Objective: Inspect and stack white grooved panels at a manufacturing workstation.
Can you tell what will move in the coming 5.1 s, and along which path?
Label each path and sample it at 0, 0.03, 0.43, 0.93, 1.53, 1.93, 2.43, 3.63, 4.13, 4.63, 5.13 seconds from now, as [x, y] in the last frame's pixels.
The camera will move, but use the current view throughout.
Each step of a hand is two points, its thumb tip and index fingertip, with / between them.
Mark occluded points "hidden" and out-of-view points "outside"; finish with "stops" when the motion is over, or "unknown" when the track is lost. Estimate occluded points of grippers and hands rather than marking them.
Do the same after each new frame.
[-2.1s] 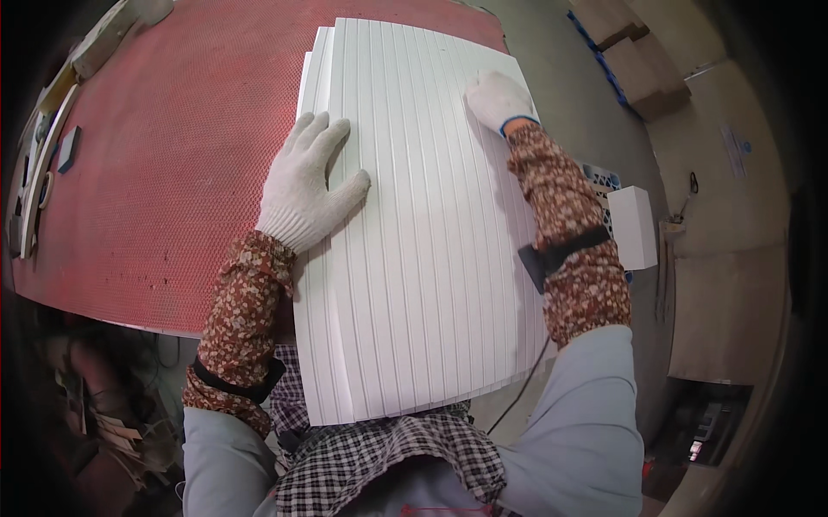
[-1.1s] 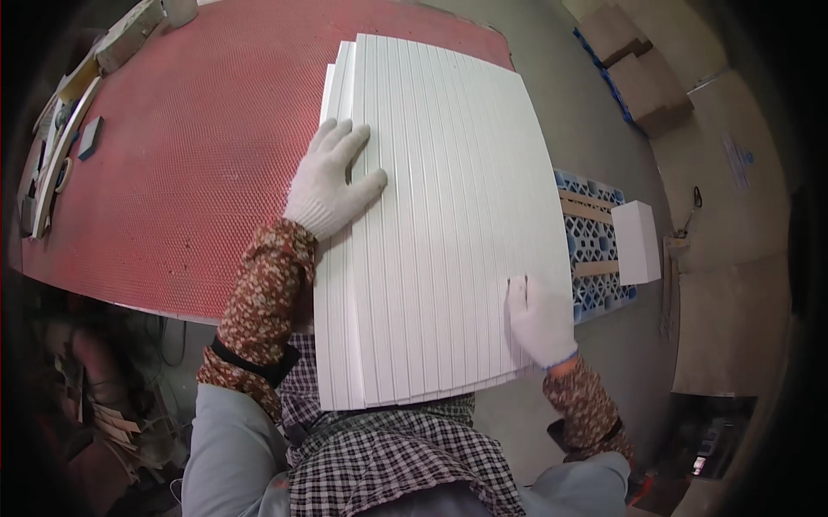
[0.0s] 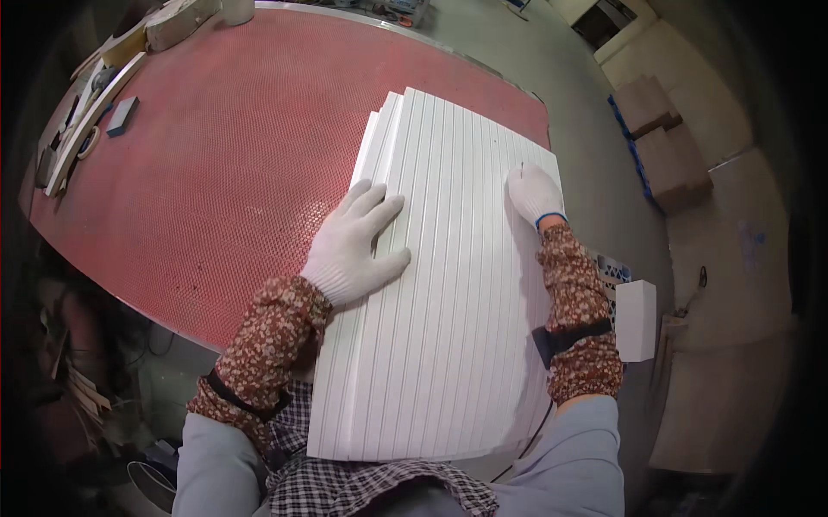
small sanding pad: [516, 168] [515, 177] [503, 380] [484, 420] [503, 269] [497, 131] hidden [486, 378] [471, 427] [482, 307] [469, 384]
left hand: [402, 259]/[395, 201] [400, 256]/[392, 199] [390, 238]/[377, 186] unknown
right hand: [516, 173]/[520, 179] [513, 184]/[518, 191] [498, 380]/[505, 386] [479, 423]/[483, 433] [501, 277]/[508, 286] [496, 131]/[501, 137] [495, 121]/[500, 129] [482, 384]/[488, 393] [466, 428]/[473, 439] [479, 316]/[487, 320] [467, 387]/[472, 392]

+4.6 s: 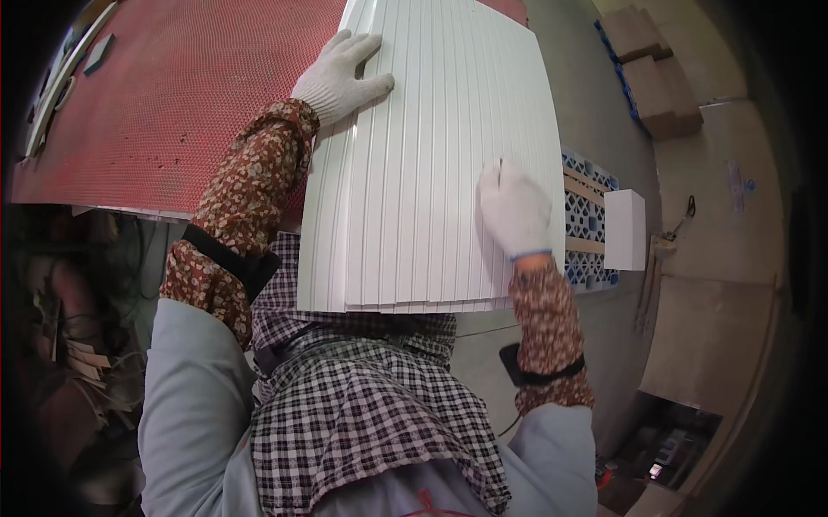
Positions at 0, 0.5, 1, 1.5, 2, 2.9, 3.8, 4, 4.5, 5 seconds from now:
small sanding pad: [494, 164] [485, 249] [517, 182] [500, 10] [508, 84] [494, 320] [491, 92] [486, 15] [495, 45] [503, 83]
left hand: [390, 82]/[374, 37] [380, 86]/[363, 43] [403, 77]/[382, 28] [404, 108]/[383, 56] [410, 124]/[398, 63] [395, 90]/[379, 46] [389, 89]/[367, 44] [393, 95]/[376, 42] [410, 116]/[390, 54] [404, 86]/[385, 37]
right hand: [493, 171]/[499, 181] [483, 251]/[488, 260] [508, 190]/[517, 195] [499, 8]/[503, 18] [503, 13]/[506, 19] [484, 316]/[488, 325] [483, 97]/[493, 107] [486, 20]/[493, 29] outside [502, 83]/[508, 97]

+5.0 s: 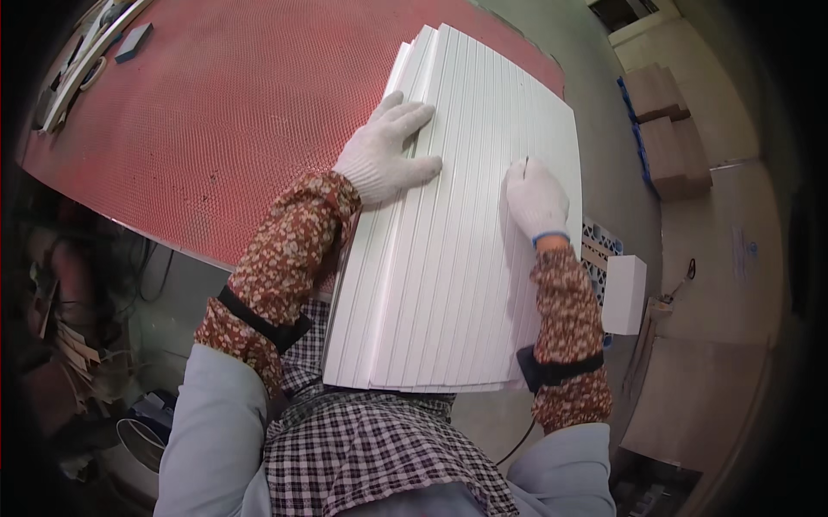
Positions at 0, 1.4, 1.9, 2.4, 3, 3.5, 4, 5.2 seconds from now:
small sanding pad: [521, 164] [491, 296] [490, 289] [474, 371] [522, 118] [527, 99] [533, 80] [497, 237]
left hand: [434, 167]/[421, 111] [413, 155]/[396, 115] [416, 158]/[402, 129] [426, 148]/[408, 113] [433, 159]/[418, 112] [446, 191]/[426, 140] [429, 153]/[411, 98] [422, 166]/[408, 121]
right hand: [520, 166]/[524, 177] [484, 299]/[489, 307] [487, 292]/[492, 302] [467, 369]/[471, 379] [521, 114]/[526, 126] [526, 56]/[527, 63] [528, 81]/[534, 93] [490, 246]/[495, 257]

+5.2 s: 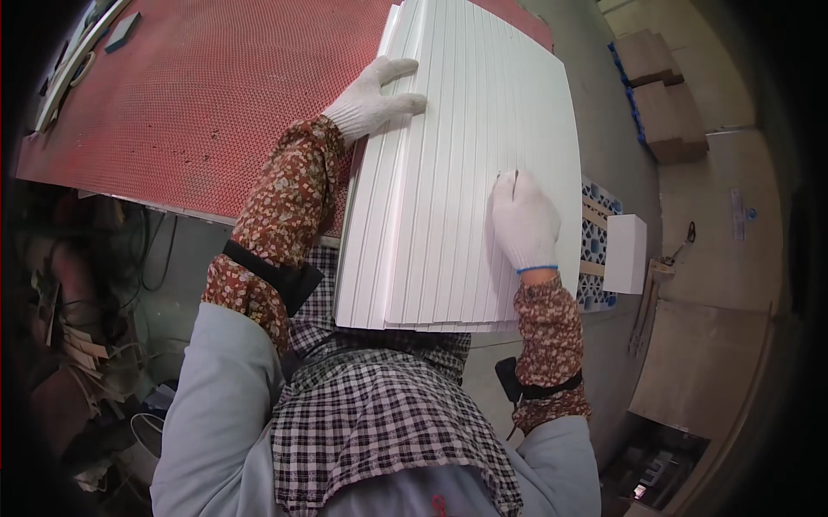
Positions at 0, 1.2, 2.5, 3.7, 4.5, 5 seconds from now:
small sanding pad: [508, 176] [493, 330] hidden [524, 227] [525, 134] [522, 89]
left hand: [422, 106]/[403, 67] [425, 101]/[406, 59] [425, 132]/[405, 86] [425, 84]/[416, 50] [417, 96]/[422, 66] [409, 98]/[416, 68]
right hand: [503, 185]/[509, 198] [487, 326]/[493, 338] [497, 8]/[499, 15] [515, 240]/[527, 245] outside/[519, 9] [517, 86]/[526, 104]

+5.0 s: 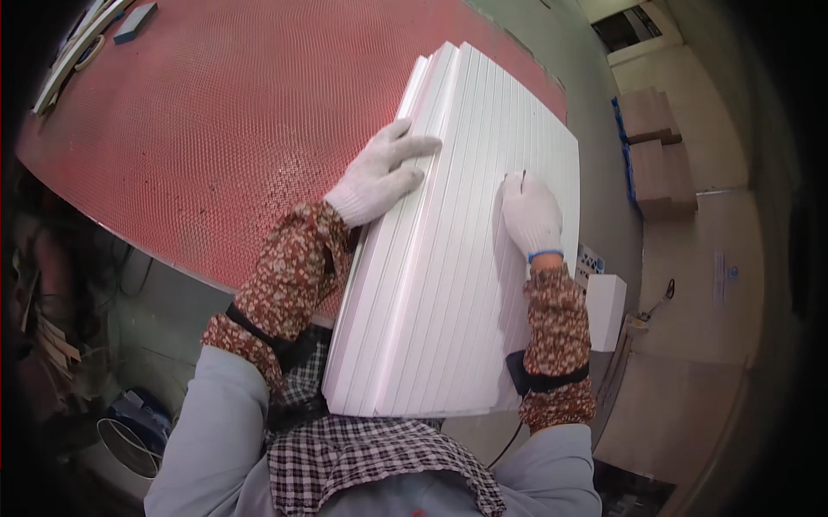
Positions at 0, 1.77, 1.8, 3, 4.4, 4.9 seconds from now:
small sanding pad: [516, 177] hidden hidden [534, 148] [442, 364] [440, 323]
left hand: [414, 179]/[425, 146] [391, 155]/[404, 139] [391, 157]/[404, 141] [425, 242]/[451, 232] [412, 149]/[432, 134] [371, 133]/[376, 112]
right hand: [513, 176]/[517, 189] [461, 84]/[464, 84] [460, 82]/[463, 81] [532, 148]/[536, 155] [436, 364]/[442, 373] [427, 334]/[438, 341]

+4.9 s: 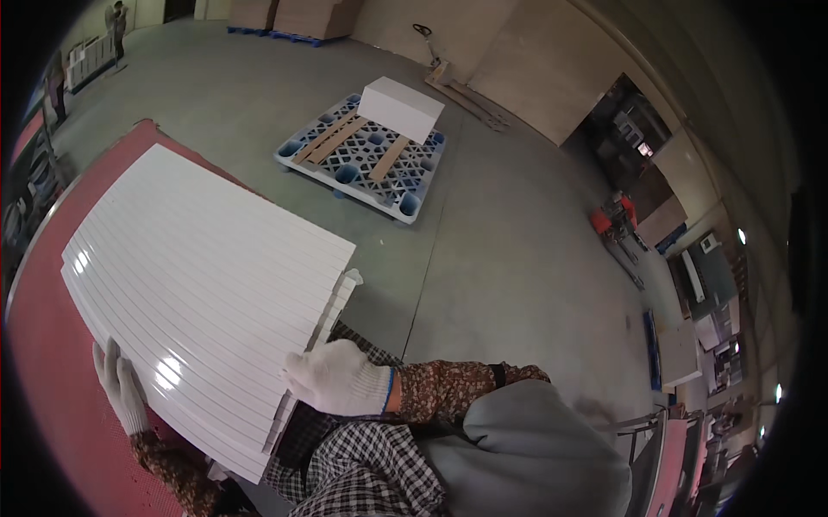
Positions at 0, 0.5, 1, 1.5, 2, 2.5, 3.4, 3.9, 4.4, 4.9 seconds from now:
white grooved panel: [201, 291] [192, 281] [211, 292] [200, 278] [201, 270] stops
small sanding pad: [290, 366] [279, 238] [334, 210] [339, 334] [340, 377] [334, 381] [147, 222] [137, 206] [130, 191] [321, 352]
left hand: [119, 359]/[107, 340] [155, 417]/[113, 376] [211, 406]/[142, 364] [209, 385]/[142, 353] [217, 386]/[160, 350] [210, 384]/[156, 349] [225, 391]/[167, 353] [236, 396]/[178, 357] [210, 386]/[163, 352] [212, 372]/[175, 350]
right hand: [297, 384]/[310, 373] [277, 239]/[284, 246] [329, 207]/[337, 216] [335, 331]/[350, 331] [337, 382]/[354, 381] [331, 386]/[344, 383] [145, 231]/[161, 218] [95, 179]/[104, 172] [124, 197]/[142, 185] [317, 364]/[337, 354]

